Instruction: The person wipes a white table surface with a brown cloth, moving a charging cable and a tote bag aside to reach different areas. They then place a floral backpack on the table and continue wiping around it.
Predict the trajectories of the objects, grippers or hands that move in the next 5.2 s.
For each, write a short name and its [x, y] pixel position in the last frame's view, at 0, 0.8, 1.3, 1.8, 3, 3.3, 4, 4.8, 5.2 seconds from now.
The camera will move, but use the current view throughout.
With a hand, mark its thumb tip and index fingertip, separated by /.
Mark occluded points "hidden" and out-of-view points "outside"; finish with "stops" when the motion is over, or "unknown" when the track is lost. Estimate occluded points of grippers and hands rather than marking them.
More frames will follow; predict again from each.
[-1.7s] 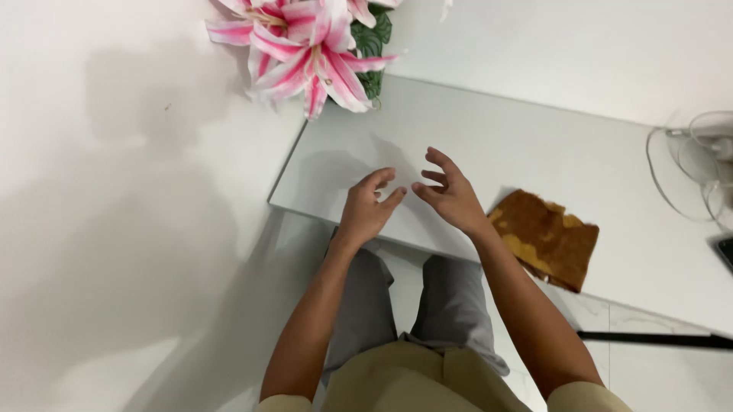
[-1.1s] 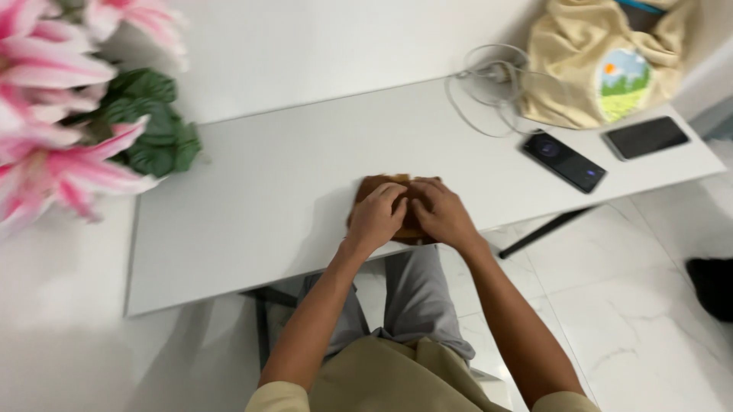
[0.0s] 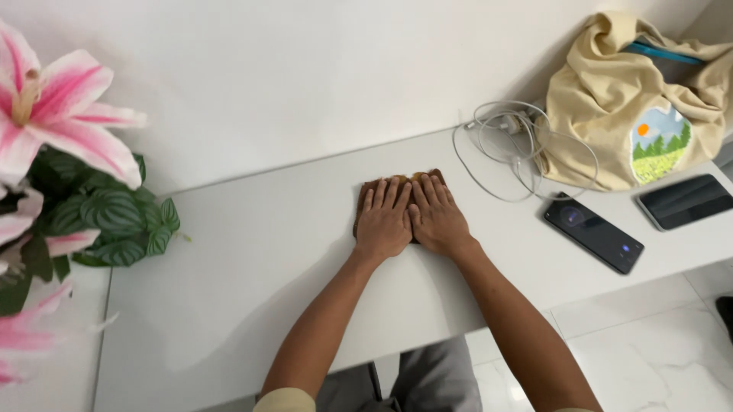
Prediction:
brown cloth: [403, 206] [342, 191] [363, 278] [401, 193] [412, 270] [437, 220] [444, 209] stops
white charging cables with adapters: [513, 143] [513, 143] [513, 143] [513, 143] [513, 143] [513, 143] [526, 133] [518, 128] [449, 108]
left hand: [405, 213]/[409, 186] [350, 206]/[343, 174] [376, 292]/[371, 253] [409, 202]/[407, 175] [420, 286]/[426, 247] [440, 232]/[448, 197] [512, 128]/[481, 112] [496, 105]/[486, 109] [420, 84]/[409, 94]
right hand: [412, 207]/[415, 185] [347, 191]/[346, 171] [377, 280]/[375, 250] [407, 191]/[416, 175] [421, 272]/[430, 248] [443, 217]/[453, 198] [511, 166]/[544, 146] [534, 140]/[543, 138] [469, 114]/[471, 109]

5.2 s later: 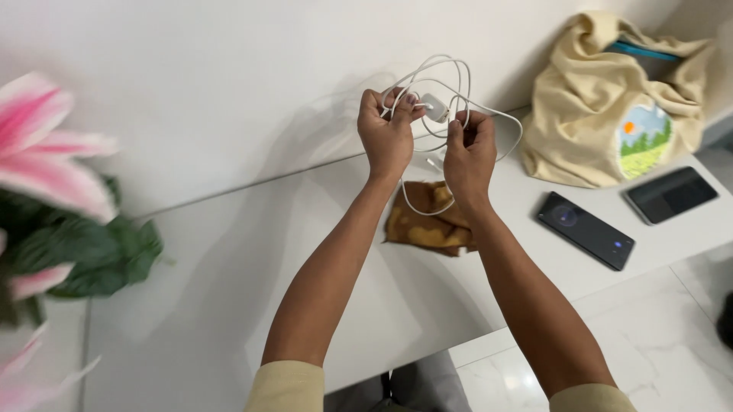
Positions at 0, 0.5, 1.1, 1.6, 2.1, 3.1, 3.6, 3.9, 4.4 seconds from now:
brown cloth: [432, 217] [432, 217] [432, 217] [432, 217] [432, 217] [426, 217] [435, 241] [434, 256] [448, 218]
white charging cables with adapters: [438, 117] [240, 199] [113, 356] [129, 353] [135, 346] stops
left hand: [407, 94]/[396, 105] [187, 203]/[183, 216] [59, 378]/[53, 394] [96, 392]/outside [129, 361]/[124, 366] [429, 243]/[426, 243] [427, 266]/[433, 235] [426, 287]/[433, 251] [439, 234]/[445, 200]
right hand: [459, 123]/[460, 117] [255, 193]/[255, 186] [107, 341]/[106, 338] [124, 358]/[132, 337] [145, 346]/[148, 330] [450, 232]/[453, 211] [436, 260]/[438, 237] [437, 267]/[440, 254] [446, 215]/[450, 196]

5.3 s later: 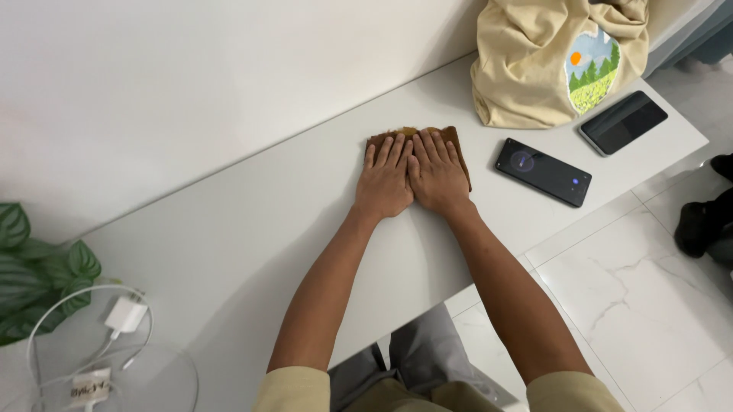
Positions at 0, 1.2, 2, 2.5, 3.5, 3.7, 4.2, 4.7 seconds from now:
brown cloth: [416, 164] [410, 154] [432, 219] [427, 215] [422, 206] [417, 166] [427, 204] [429, 188]
left hand: [406, 177]/[410, 145] [397, 178]/[398, 142] [430, 251]/[419, 214] [430, 241]/[416, 204] [425, 220]/[413, 196] [422, 174]/[408, 154] [429, 217]/[416, 189] [432, 203]/[414, 174]
right hand: [410, 159]/[415, 139] [399, 155]/[401, 134] [426, 240]/[416, 207] [435, 236]/[419, 206] [430, 235]/[417, 202] [424, 188]/[412, 160] [436, 225]/[421, 194] [439, 201]/[418, 176]

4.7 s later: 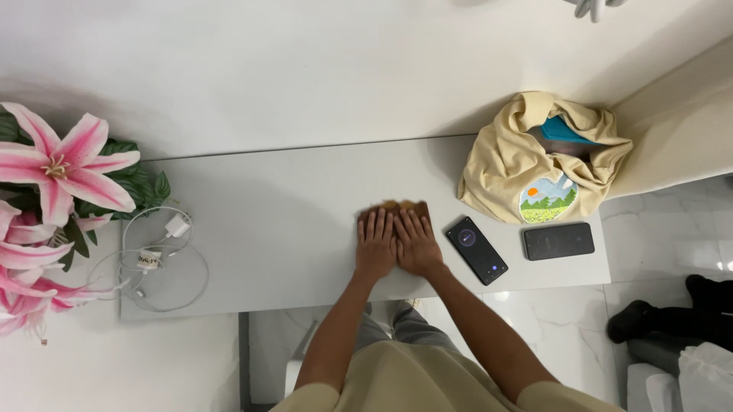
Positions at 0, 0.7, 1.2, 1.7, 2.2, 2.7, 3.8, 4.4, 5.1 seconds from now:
brown cloth: [395, 230] [394, 223] [394, 223] [394, 223] [394, 223] [394, 223] [394, 223] [399, 222] [416, 238]
black phone with purple display: [476, 250] [478, 252] [478, 260] [427, 240] [273, 257] [224, 263] [217, 262] stops
left hand: [394, 239]/[392, 214] [446, 258]/[470, 218] [463, 253]/[488, 241] [410, 240]/[429, 218] [257, 274]/[255, 243] [215, 278]/[208, 249] [296, 254]/[304, 221] [406, 219]/[409, 195] [420, 247]/[420, 221]
right hand: [399, 242]/[394, 216] [456, 257]/[468, 226] [475, 280]/[495, 242] [434, 260]/[438, 216] [284, 274]/[259, 238] [230, 283]/[206, 243] [305, 255]/[302, 210] [413, 229]/[410, 204] [422, 241]/[427, 218]

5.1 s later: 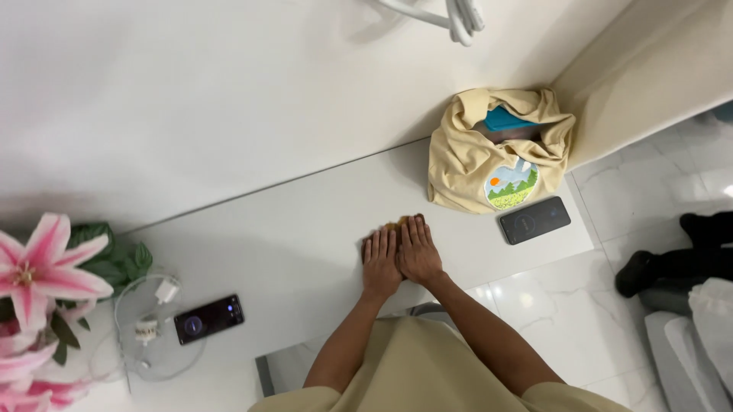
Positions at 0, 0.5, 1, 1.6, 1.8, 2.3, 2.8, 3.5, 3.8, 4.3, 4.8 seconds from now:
brown cloth: [396, 246] [397, 254] [423, 241] [436, 265] [443, 247] [436, 263] [439, 245] [431, 267] [444, 236] [431, 257] [434, 245]
left hand: [401, 255]/[395, 230] [394, 260]/[396, 236] [421, 249]/[432, 222] [446, 270]/[453, 248] [448, 257]/[455, 230] [436, 277]/[448, 249] [431, 260]/[445, 234] [422, 286]/[435, 259] [437, 251]/[448, 226] [424, 276]/[436, 248] [463, 233]/[460, 198]
right hand: [401, 248]/[402, 225] [401, 253]/[409, 232] [432, 241]/[441, 222] [449, 271]/[460, 249] [449, 248]/[464, 230] [438, 271]/[458, 251] [436, 253]/[449, 230] [425, 279]/[438, 253] [440, 247]/[453, 222] [427, 268]/[441, 244] [457, 225]/[464, 207]

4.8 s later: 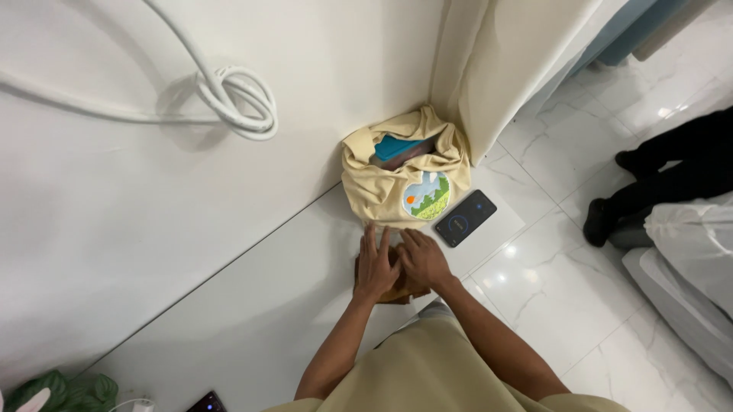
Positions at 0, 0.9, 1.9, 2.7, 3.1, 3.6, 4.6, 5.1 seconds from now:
cream tote bag with landscape patch: [405, 168] [405, 168] [372, 184] [199, 315] [139, 346] [140, 338] [134, 357] [134, 357]
left hand: [403, 255]/[388, 226] [391, 177]/[348, 169] [346, 205]/[333, 211] [172, 348]/[168, 359] [113, 379]/[106, 387] [93, 378]/[72, 386] [218, 323]/[197, 319] [338, 264]/[330, 251]
right hand: [398, 249]/[399, 231] [438, 150]/[459, 136] [424, 158]/[423, 153] [239, 271]/[236, 266] [182, 304]/[180, 297] [190, 301]/[187, 292] [255, 281]/[251, 257] [370, 235]/[368, 216]

